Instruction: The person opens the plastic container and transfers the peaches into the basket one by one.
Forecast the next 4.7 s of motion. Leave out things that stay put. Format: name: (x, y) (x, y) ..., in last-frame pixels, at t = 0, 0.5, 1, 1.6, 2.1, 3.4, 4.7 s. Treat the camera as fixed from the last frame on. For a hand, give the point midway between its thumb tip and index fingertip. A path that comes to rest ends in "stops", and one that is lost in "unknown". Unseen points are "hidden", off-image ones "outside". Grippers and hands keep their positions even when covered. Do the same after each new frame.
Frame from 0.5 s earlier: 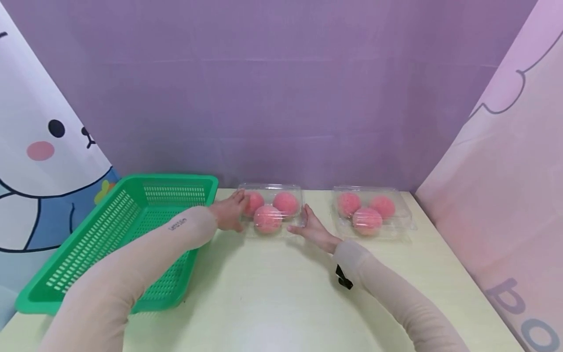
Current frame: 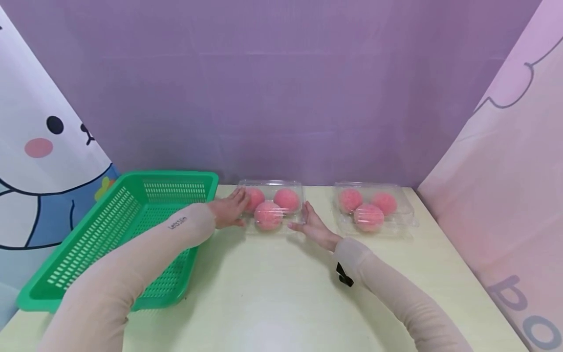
left hand: (247, 209) (246, 209) (245, 210) (245, 207) (246, 208) (284, 209) (287, 207)

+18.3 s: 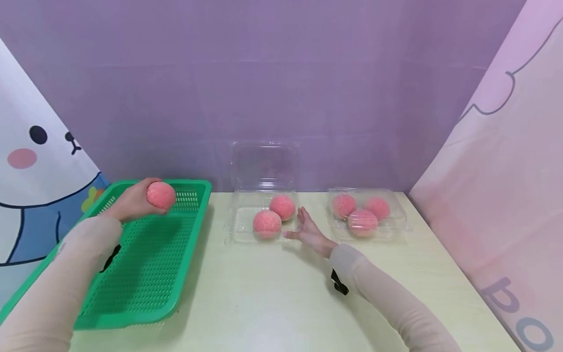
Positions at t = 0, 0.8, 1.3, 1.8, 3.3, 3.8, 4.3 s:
pink peach: (161, 196) (145, 213) (145, 221) (147, 221) (146, 220) (143, 225) (143, 225)
left hand: (163, 197) (144, 214) (144, 221) (147, 223) (146, 219) (150, 203) unknown

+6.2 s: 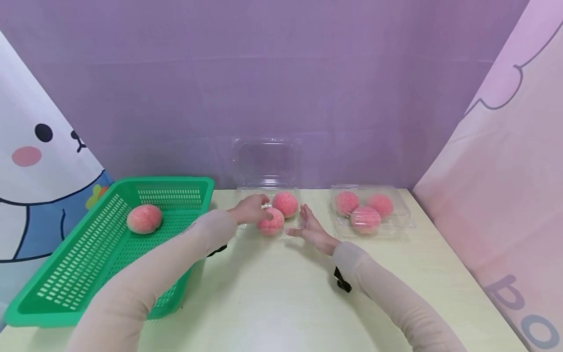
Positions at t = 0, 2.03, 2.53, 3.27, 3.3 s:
pink peach: (271, 222) (269, 215) (266, 208) stops

